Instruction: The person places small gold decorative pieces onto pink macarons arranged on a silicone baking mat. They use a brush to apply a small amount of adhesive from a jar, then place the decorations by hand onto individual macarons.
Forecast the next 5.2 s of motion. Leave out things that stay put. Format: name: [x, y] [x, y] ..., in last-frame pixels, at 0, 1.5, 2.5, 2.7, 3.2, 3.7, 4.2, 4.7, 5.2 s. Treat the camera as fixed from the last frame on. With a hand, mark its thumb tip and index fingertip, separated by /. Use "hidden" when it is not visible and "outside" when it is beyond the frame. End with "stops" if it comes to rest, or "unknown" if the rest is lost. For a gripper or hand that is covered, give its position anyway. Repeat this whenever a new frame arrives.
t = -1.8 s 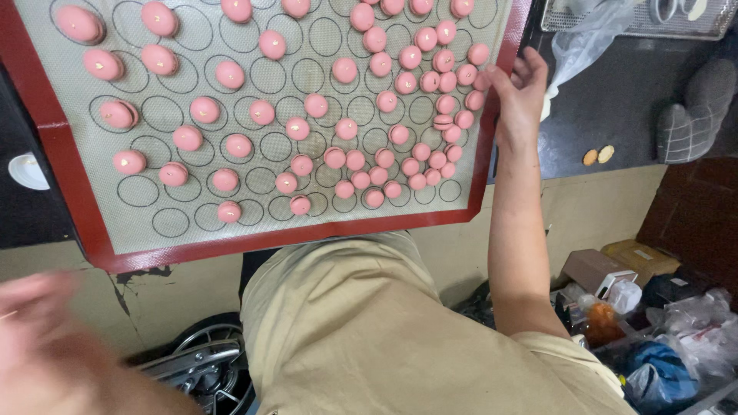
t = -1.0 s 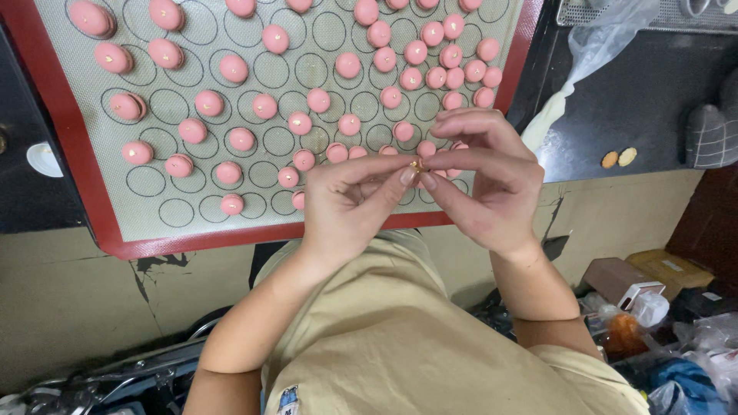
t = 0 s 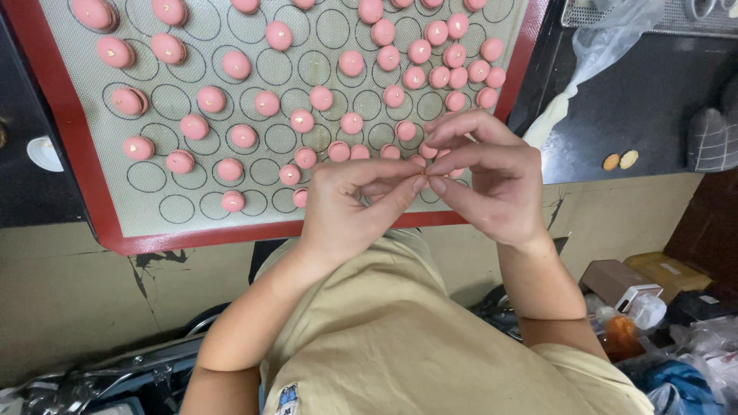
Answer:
gold leaf piece: [426, 172] hidden hidden hidden [403, 163] stops
left hand: [415, 182]/[419, 165] [388, 181]/[395, 167] [381, 176]/[389, 164] [385, 170]/[392, 157] [398, 174]/[405, 154] [393, 174]/[399, 152] [393, 174]/[399, 153] [395, 177]/[398, 155] [395, 183]/[400, 159]
right hand: [430, 185]/[432, 171] [494, 73]/[500, 47] [492, 73]/[497, 45] [511, 71]/[517, 51] [416, 173]/[408, 158] [410, 166]/[408, 154] [409, 167]/[409, 156] [411, 170]/[412, 160] [411, 170]/[409, 162]

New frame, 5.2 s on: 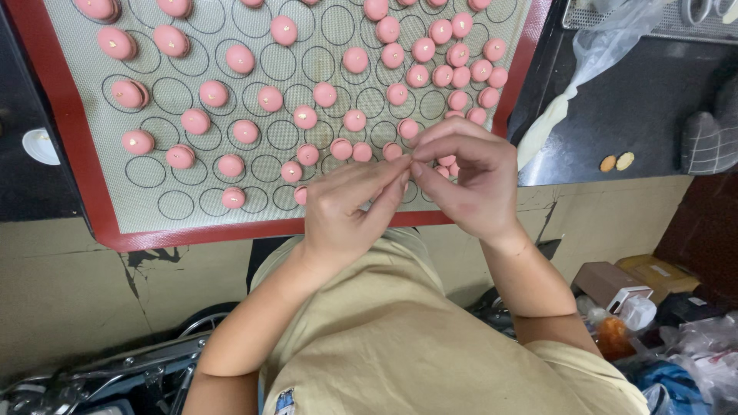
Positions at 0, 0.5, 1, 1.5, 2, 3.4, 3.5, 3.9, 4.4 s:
gold leaf piece: [411, 159] [407, 160] [383, 154] [367, 154] [334, 148] [293, 157] stops
left hand: [400, 179]/[406, 155] [397, 172]/[406, 151] [376, 165]/[385, 149] [360, 165]/[368, 150] [328, 157]/[335, 143] [289, 164]/[293, 153] stops
right hand: [415, 167]/[415, 158] [414, 166]/[413, 162] [466, 137]/[450, 129] [435, 124]/[438, 95] [449, 94]/[455, 58] [446, 114]/[465, 74] [445, 114]/[465, 75] [458, 106]/[477, 71] [450, 109]/[471, 70]

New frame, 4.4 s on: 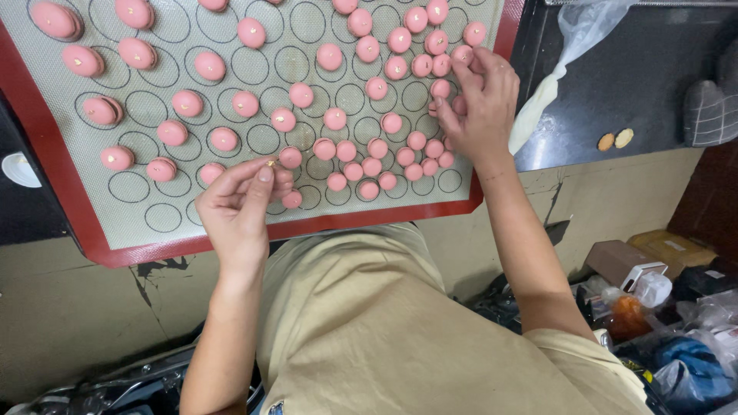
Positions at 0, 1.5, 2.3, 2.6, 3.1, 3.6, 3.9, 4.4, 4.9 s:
gold leaf piece: [271, 164] [431, 150] [429, 143] [424, 141] [372, 155] [324, 155] [344, 131] [346, 136] [354, 156]
left hand: [265, 170]/[269, 159] [421, 160]/[427, 149] [423, 147]/[431, 139] [418, 146]/[427, 135] [367, 159]/[378, 151] [316, 161]/[330, 152] [325, 160]/[341, 129] [339, 174]/[346, 135] [349, 172]/[357, 150]
right hand: [434, 99]/[452, 57] [439, 153]/[441, 140] [452, 147]/[441, 144] [451, 140]/[449, 138] [449, 141]/[436, 132] [443, 95]/[447, 88] [355, 153]/[359, 146] [352, 145]/[354, 143] [395, 156]/[387, 158]

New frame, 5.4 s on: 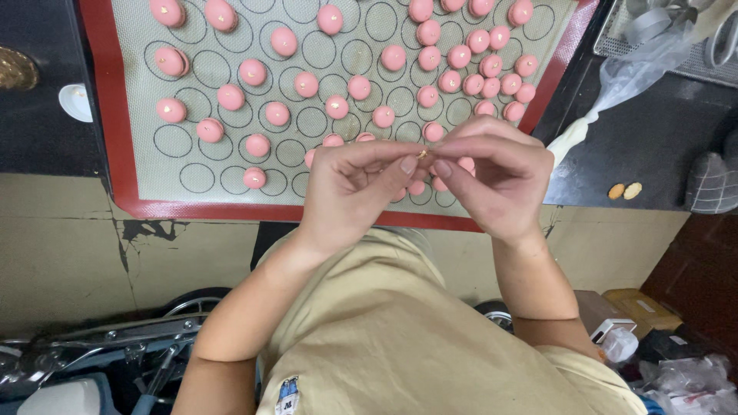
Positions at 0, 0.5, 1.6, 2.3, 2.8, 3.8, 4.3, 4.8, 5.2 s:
gold leaf piece: [422, 153] [425, 159] [434, 162] [435, 149] [434, 140] hidden hidden hidden hidden
left hand: [410, 163]/[428, 149] [411, 178]/[422, 155] [425, 170]/[429, 158] [425, 159]/[433, 145] [424, 150]/[430, 133] [397, 127]/[405, 122] [383, 126]/[390, 119] stops
right hand: [438, 164]/[440, 148] [437, 165]/[434, 149] [445, 169]/[445, 159] [442, 156]/[444, 145] [442, 146]/[447, 140] [458, 3]/outside unknown

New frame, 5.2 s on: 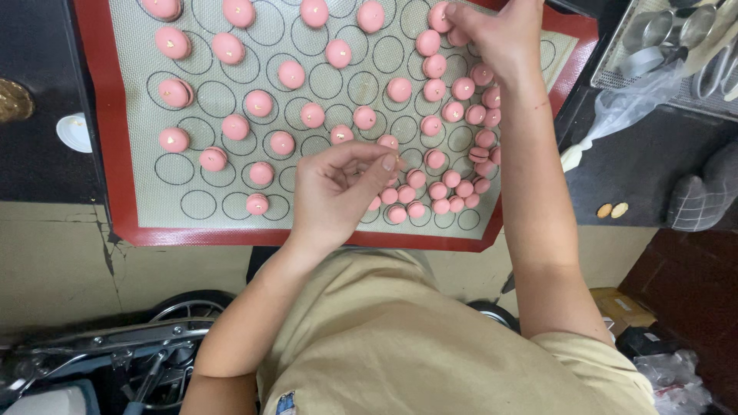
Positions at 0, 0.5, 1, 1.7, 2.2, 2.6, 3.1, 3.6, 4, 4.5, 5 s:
pink macaron with gold fleck: [338, 53] [338, 53] [338, 53] [338, 53] [338, 53] [338, 53] hidden hidden hidden [391, 81] [389, 80]
left hand: [389, 163]/[396, 155] [387, 145]/[400, 132] [392, 143]/[412, 128] [444, 85]/[451, 15] [448, 82]/[447, 19] [450, 75]/[454, 26] [434, 69]/[450, 21] [439, 62]/[458, 13] [431, 60]/[459, 16] [429, 74]/[445, 30] [393, 101]/[400, 63]
right hand: outside [420, 133]/[420, 122] [423, 138]/[427, 129] [500, 138]/[509, 125] [514, 137]/[520, 127] [509, 139]/[516, 129] [500, 138]/[507, 131] [503, 140]/[509, 132] [497, 141]/[503, 132] [491, 123]/[498, 114] [410, 84]/[429, 29]

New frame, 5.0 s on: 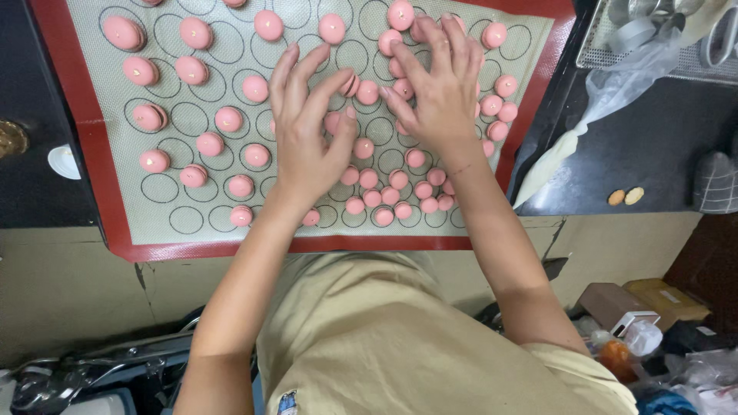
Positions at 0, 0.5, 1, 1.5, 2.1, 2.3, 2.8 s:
pink macaron with gold fleck: [349, 84] [348, 85] [348, 85] [347, 88] [324, 88] stops
left hand: [354, 105]/[354, 67] [340, 113]/[342, 76] [314, 130]/[300, 133] [350, 87]/[355, 75] [328, 98]/[321, 72] [282, 133]/[269, 132] [104, 243]/[107, 243]
right hand: [378, 86]/[387, 29] [370, 78]/[386, 22] [495, 64]/[497, 62] [506, 116]/[511, 105] [351, 99]/[350, 53] [352, 101]/[357, 77] [391, 103]/[383, 90]

